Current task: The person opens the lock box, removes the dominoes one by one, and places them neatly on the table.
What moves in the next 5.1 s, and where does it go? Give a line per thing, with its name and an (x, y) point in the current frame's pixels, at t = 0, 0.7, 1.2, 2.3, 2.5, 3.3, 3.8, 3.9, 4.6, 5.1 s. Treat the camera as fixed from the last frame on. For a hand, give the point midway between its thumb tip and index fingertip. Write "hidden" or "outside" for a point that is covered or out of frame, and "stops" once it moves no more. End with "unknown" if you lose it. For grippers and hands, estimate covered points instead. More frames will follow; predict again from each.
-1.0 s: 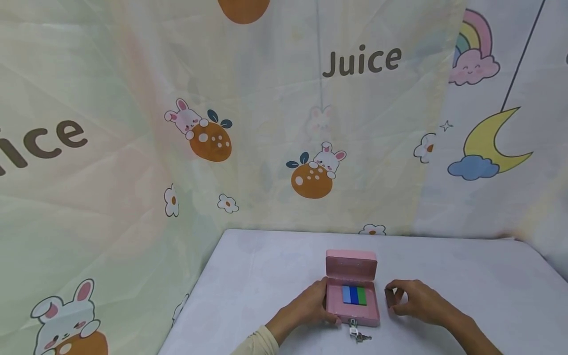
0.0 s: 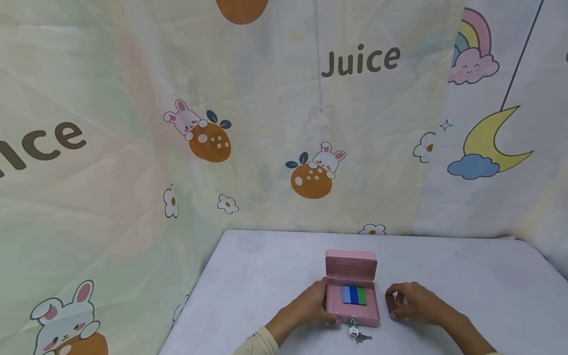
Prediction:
right hand: (392, 309) (390, 310) (390, 310) (385, 301) (379, 298) (357, 298) (351, 302) (351, 302) (347, 301) (338, 303)

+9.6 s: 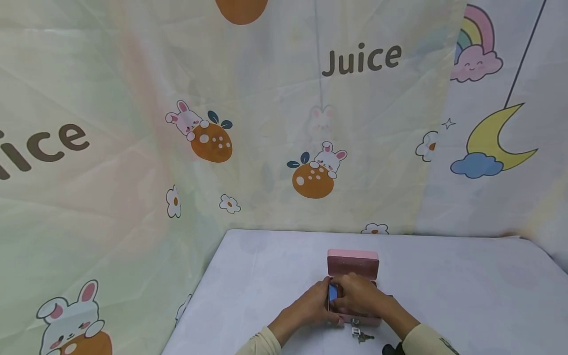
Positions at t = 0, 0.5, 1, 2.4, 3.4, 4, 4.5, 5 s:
light blue domino: (333, 293) (335, 292) (342, 293) (361, 293) (374, 294) (384, 297) (391, 298) (397, 302)
right hand: (333, 299) (336, 300) (342, 300) (360, 300) (374, 300) (385, 303) (391, 306) (398, 309)

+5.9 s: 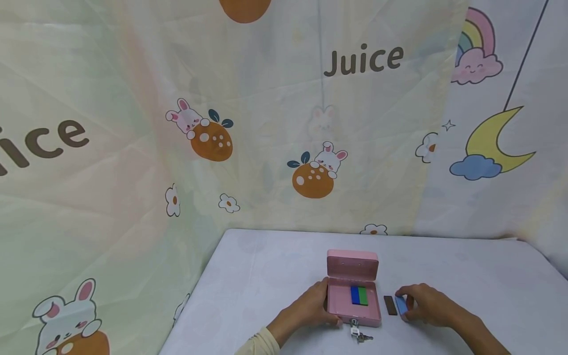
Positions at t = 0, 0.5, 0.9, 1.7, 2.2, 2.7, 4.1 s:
right hand: (401, 312) (401, 311) (401, 311) (396, 304) (384, 300) (369, 299) (362, 302)

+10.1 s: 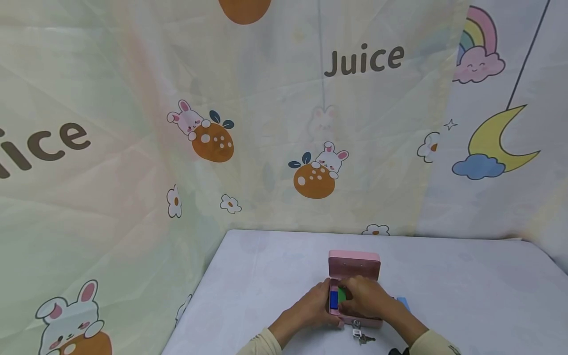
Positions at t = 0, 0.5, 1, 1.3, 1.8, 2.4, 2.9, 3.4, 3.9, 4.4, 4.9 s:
green domino: (342, 295) (342, 293) (344, 292) (347, 292) (349, 292) (353, 291) (356, 291) (360, 291) (364, 291) (368, 291) (373, 291)
right hand: (341, 300) (342, 300) (343, 298) (346, 298) (348, 298) (353, 299) (355, 298) (360, 298) (365, 297) (368, 298) (371, 298)

